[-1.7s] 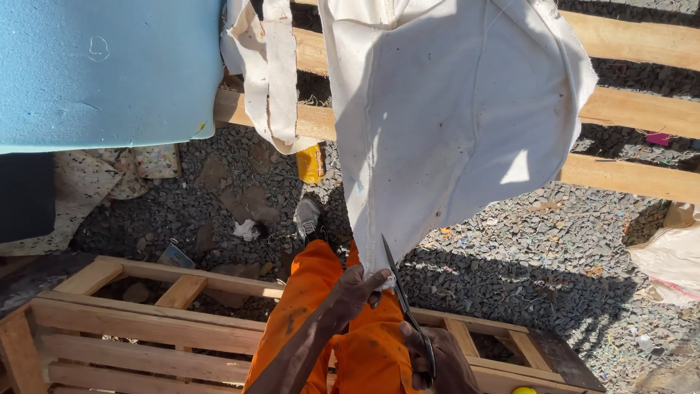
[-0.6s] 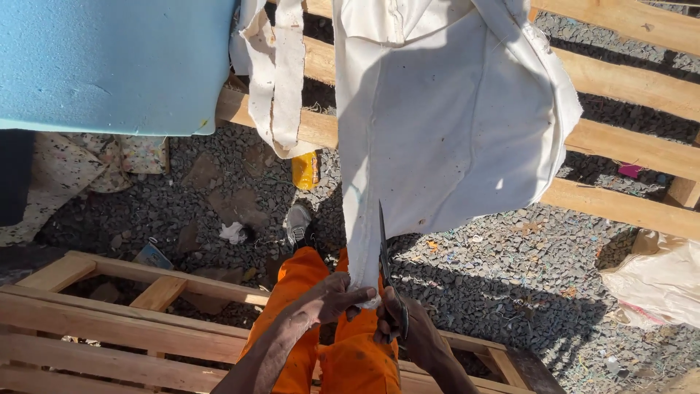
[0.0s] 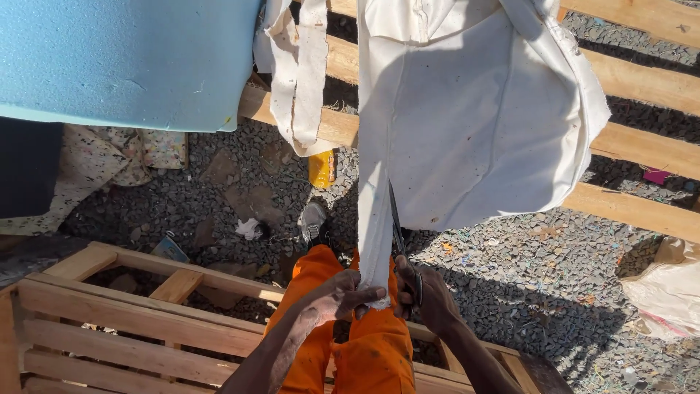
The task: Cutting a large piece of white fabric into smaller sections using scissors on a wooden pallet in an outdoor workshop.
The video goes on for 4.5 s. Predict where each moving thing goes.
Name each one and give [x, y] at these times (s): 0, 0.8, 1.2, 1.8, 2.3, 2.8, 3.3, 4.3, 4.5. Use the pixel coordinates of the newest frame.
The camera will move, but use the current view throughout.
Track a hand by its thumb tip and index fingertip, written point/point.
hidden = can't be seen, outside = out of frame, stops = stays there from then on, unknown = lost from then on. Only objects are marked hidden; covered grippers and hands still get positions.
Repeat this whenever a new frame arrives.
large metal scissors with black handles: [399, 246] [406, 209] [409, 213] [407, 189] [402, 172] [395, 171] [391, 158] [391, 140] [401, 152]
large white fabric piece: [476, 115] [478, 107] [476, 102] [480, 104] [470, 97] [474, 97] [475, 97] [485, 90] [486, 86]
long white fabric strip: [374, 235] [383, 223] [381, 198] [391, 180] [379, 163] [372, 159] [370, 155] [370, 147] [374, 140]
left hand: [371, 296]/[354, 305] [385, 300]/[356, 308] [381, 251]/[356, 221] [400, 166]/[389, 176] [398, 166]/[388, 173] [386, 183]/[377, 181] [379, 188]/[372, 185] [364, 205]/[357, 198] [357, 205]/[344, 190]
right hand: [400, 259]/[403, 297] [410, 220]/[398, 254] [404, 220]/[406, 255] [411, 189]/[394, 228] [403, 179]/[400, 217] [396, 176]/[394, 214] [394, 164]/[390, 203] [393, 145]/[386, 182] [396, 159]/[398, 194]

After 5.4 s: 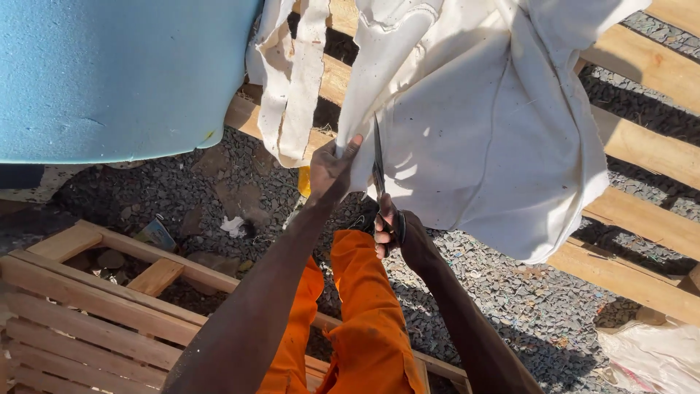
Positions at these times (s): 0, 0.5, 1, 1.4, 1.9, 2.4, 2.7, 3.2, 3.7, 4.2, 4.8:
large metal scissors with black handles: [380, 184] [386, 207] [388, 202] [391, 191] [394, 163] [394, 154] [399, 169] [387, 150] [397, 150] [396, 149] [390, 133]
large white fabric piece: [481, 126] [479, 115] [481, 112] [483, 116] [486, 118] [490, 115] [478, 119] [481, 120] [480, 119] [488, 118] [491, 114]
long white fabric strip: [355, 120] [361, 153] [366, 153] [371, 157] [374, 144] [372, 144] [365, 137] [363, 136] [372, 135] [375, 149] [365, 151]
left hand: [361, 142]/[357, 155] [367, 181]/[359, 181] [376, 180]/[374, 179] [378, 182]/[377, 184] [380, 187]/[377, 196] [360, 202]/[365, 197] [374, 148]/[373, 138] [383, 137]/[380, 135] [386, 147]/[386, 149] [387, 171]/[382, 180] [370, 184]/[369, 183]
right hand: [382, 200]/[375, 232] [392, 219]/[385, 261] [383, 216]/[388, 248] [392, 202]/[387, 237] [400, 174]/[392, 213] [387, 170]/[393, 209] [394, 186]/[400, 222] [390, 161]/[391, 200] [405, 160]/[386, 201] [401, 146]/[391, 194] [386, 142]/[397, 181]

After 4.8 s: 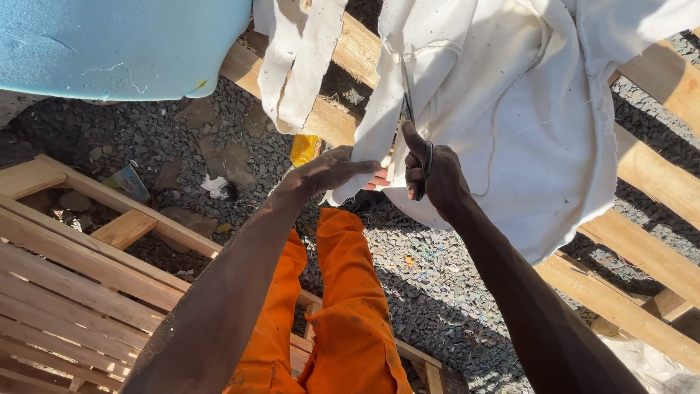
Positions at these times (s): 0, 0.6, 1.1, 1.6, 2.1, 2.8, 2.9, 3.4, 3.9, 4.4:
large metal scissors with black handles: [409, 118] [397, 152] [355, 151] [357, 148] [354, 147] [356, 129] [354, 128] [358, 142] [360, 134] [363, 135]
large white fabric piece: [516, 115] [513, 120] [475, 116] [475, 121] [475, 125] [481, 125] [479, 126] stops
long white fabric strip: [374, 131] [375, 111] [345, 106] [352, 121] [347, 123] [342, 124] [336, 122] [336, 131] [334, 128] [337, 134]
left hand: [374, 168]/[371, 167] [401, 102]/[390, 115] [363, 113]/[359, 113] [365, 127]/[365, 127] [360, 131]/[359, 135] [346, 150]/[349, 149] [343, 148]/[347, 147] [361, 96]/[368, 99] [357, 104]/[354, 112] [356, 121]/[352, 121]
right hand: [404, 127]/[406, 172] [389, 165]/[384, 205] [357, 155]/[341, 215] [352, 147]/[345, 205] [343, 157]/[335, 195] [350, 142]/[338, 180] [346, 140]/[340, 179] [351, 164]/[340, 198] [351, 151]/[346, 192] [355, 151]/[351, 192]

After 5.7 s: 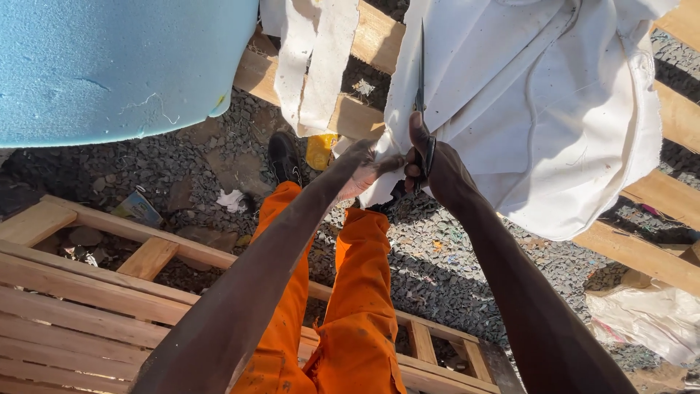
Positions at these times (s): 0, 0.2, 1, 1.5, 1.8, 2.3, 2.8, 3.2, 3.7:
large metal scissors with black handles: [421, 105] [427, 110] [433, 128] [426, 99] [423, 119] [421, 126] [415, 128] [409, 123] [402, 113]
long white fabric strip: [396, 126] [403, 126] [395, 115] [395, 113] [407, 115] [397, 119] [397, 137] [390, 148] [380, 129]
left hand: [391, 149]/[392, 145] [387, 159]/[388, 154] [410, 73]/[394, 78] [411, 75]/[411, 68] [415, 90]/[405, 91] [403, 133]/[395, 127] [381, 175]/[382, 168] [377, 171]/[375, 168] [369, 178]/[363, 180]
right hand: [413, 115]/[407, 162] [416, 117]/[414, 165] [431, 156]/[432, 199] [424, 122]/[430, 166] [414, 137]/[418, 184] [411, 143]/[419, 183] [406, 135]/[412, 177] [400, 133]/[410, 170] [391, 127]/[405, 166]

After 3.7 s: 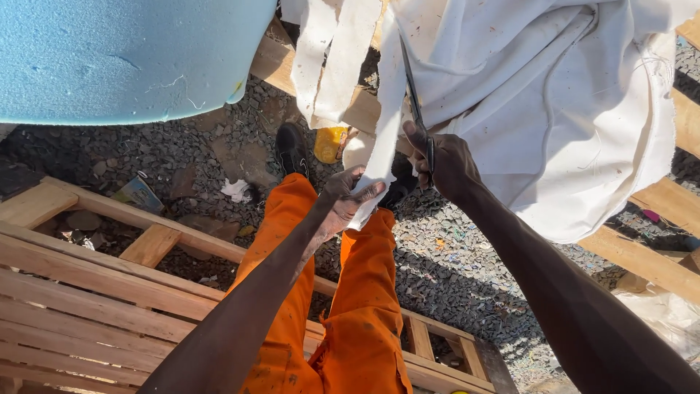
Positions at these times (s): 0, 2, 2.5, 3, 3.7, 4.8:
large metal scissors with black handles: [416, 109] [492, 182] [469, 280] [510, 286] [500, 313] [459, 314]
large white fabric piece: [547, 112] [561, 94] [513, 109] [558, 87] [534, 111] [510, 126]
long white fabric strip: [386, 126] [373, 44] [324, 64] stops
left hand: [375, 175]/[368, 177] outside [422, 7]/outside outside [426, 178]/[424, 185] [399, 189]/[375, 191]
right hand: [404, 123]/[416, 163] [488, 199]/[462, 230] [467, 297]/[447, 320] [503, 295]/[491, 318] [490, 328]/[476, 355] [458, 330]/[436, 352]

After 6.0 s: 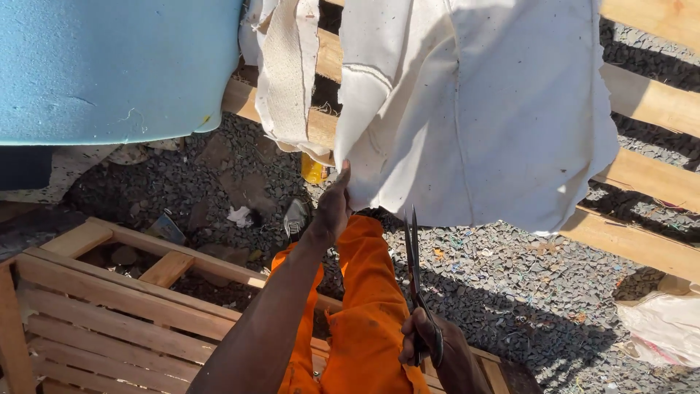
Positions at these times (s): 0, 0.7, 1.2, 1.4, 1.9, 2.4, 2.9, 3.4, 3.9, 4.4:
large metal scissors with black handles: [416, 289] [381, 334] [384, 356] [404, 367] [438, 370] [458, 339] [599, 296] [573, 318] outside outside
large white fabric piece: [476, 109] [471, 136] [478, 160] [465, 168] [456, 181] [451, 175] [472, 154] [465, 181] [456, 198] [462, 207]
left hand: [353, 170]/[360, 171] [368, 230]/[370, 227] [406, 253]/[398, 241] [412, 262]/[376, 269] [424, 295]/[398, 297] [408, 264]/[411, 265] [460, 288]/[433, 305] [432, 337]/[408, 360] [452, 383]/[426, 380] outside
right hand: [418, 304]/[405, 332] [386, 357]/[358, 373] [389, 377]/[360, 392] [408, 391]/outside [445, 393]/outside [443, 343]/[412, 346] [554, 292]/[554, 273] [522, 331]/[530, 342] outside outside

